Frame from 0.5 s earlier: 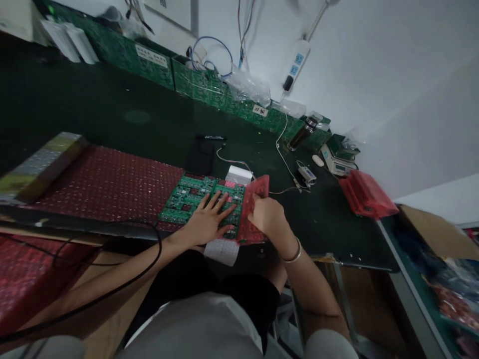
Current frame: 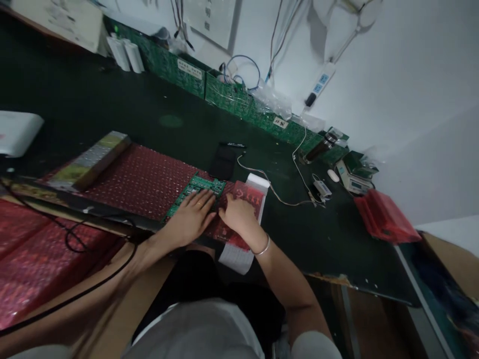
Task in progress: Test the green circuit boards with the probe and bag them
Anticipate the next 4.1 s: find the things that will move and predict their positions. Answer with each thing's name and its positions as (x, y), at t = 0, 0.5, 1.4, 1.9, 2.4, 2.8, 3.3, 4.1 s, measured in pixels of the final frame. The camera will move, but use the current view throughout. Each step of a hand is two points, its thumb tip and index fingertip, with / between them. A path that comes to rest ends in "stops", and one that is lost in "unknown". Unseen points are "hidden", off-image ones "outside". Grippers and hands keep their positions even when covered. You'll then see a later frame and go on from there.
red bubble wrap sheet: (157, 186) (157, 185) (138, 197) (143, 192) (147, 188) (154, 189) (152, 192) (144, 197)
left hand: (214, 215)/(217, 200) (225, 239)/(225, 217) (204, 185)/(204, 173) unknown
right hand: (224, 208)/(230, 198) (244, 210)/(254, 193) (211, 193)/(211, 199) unknown

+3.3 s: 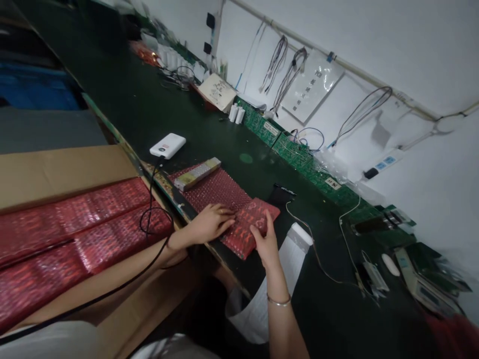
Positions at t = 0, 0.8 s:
left hand: (233, 218)/(234, 215) (212, 197)/(198, 184)
right hand: (255, 225)/(264, 211) (228, 199)/(235, 201)

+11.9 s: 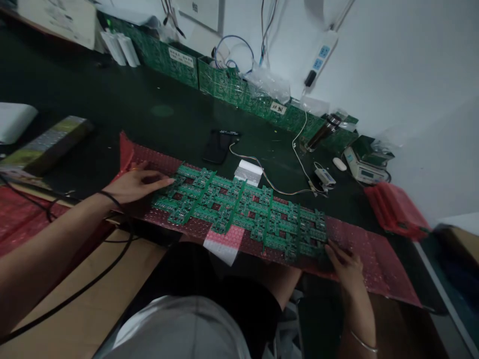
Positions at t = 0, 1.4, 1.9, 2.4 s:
long yellowish metal bar: (49, 146) (49, 146) (49, 146) outside
red bubble wrap sheet: (251, 237) (111, 183) stops
green circuit board: (182, 193) (170, 185) stops
green circuit board: (219, 203) (209, 200) (209, 200) hidden
right hand: (328, 249)/(328, 245) (340, 247)/(343, 239) (192, 196)/(182, 185) (74, 203)/(71, 191)

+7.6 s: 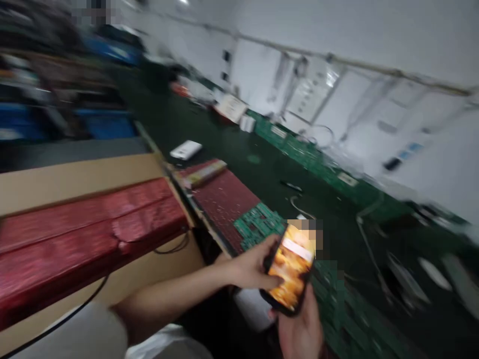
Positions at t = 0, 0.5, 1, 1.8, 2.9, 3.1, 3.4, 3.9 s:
black smartphone: (290, 266) (295, 263) (296, 261) (320, 286) (374, 357) outside outside outside
left hand: (289, 296)/(291, 255) (291, 249)/(292, 253) (296, 274)/(295, 245) (297, 270)/(308, 253) (303, 277)/(305, 270) (304, 275)/(304, 268) (301, 272)/(303, 268) (299, 269)/(300, 265)
right hand: (308, 286)/(287, 275) (310, 288)/(293, 270) (312, 287)/(296, 269) (316, 318)/(320, 298) outside/(377, 355) outside outside outside

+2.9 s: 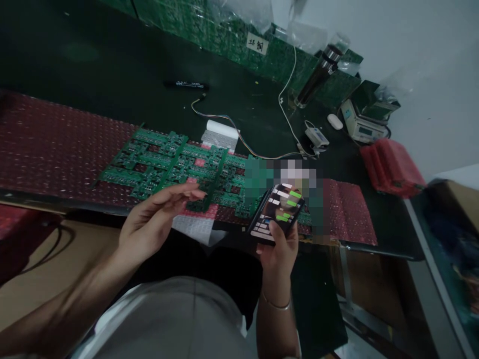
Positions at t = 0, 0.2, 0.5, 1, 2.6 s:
black smartphone: (278, 209) (282, 213) (290, 217) (286, 217) (279, 217)
left hand: (188, 200)/(195, 189) (190, 197)/(194, 188) (188, 195)/(192, 188) (185, 194)/(189, 188) (172, 189)/(186, 207)
right hand: (271, 221)/(283, 204) (294, 225)/(286, 207) (300, 230)/(297, 210) (293, 228)/(296, 211) (282, 224)/(286, 212)

